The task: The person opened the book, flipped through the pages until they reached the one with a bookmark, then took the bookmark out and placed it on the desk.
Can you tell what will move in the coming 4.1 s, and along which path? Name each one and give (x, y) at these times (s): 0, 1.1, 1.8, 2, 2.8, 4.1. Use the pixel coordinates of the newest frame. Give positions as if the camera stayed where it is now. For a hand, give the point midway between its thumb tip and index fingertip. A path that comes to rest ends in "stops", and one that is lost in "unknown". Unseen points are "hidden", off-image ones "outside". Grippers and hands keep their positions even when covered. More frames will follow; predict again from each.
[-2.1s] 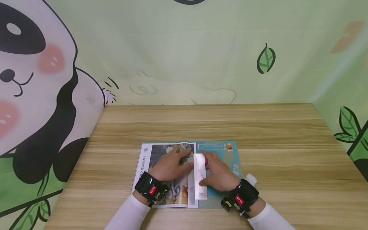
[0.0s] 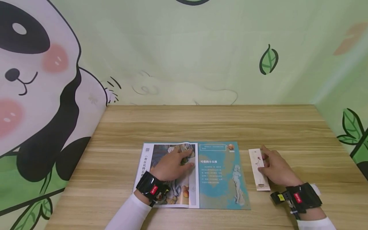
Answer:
left hand: (191, 154) (191, 154) (191, 154) (191, 154) (159, 138) (154, 138)
right hand: (252, 153) (247, 158) (246, 155) (241, 155) (226, 164) (223, 166)

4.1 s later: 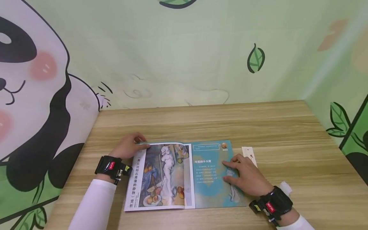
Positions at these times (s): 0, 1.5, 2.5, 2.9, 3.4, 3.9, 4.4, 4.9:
illustrated art book: (189, 175) (188, 173) (192, 171) (199, 171) (207, 171) (211, 171) stops
left hand: (148, 141) (142, 143) (159, 128) (173, 137) (189, 137) (207, 143) (219, 146) (226, 143)

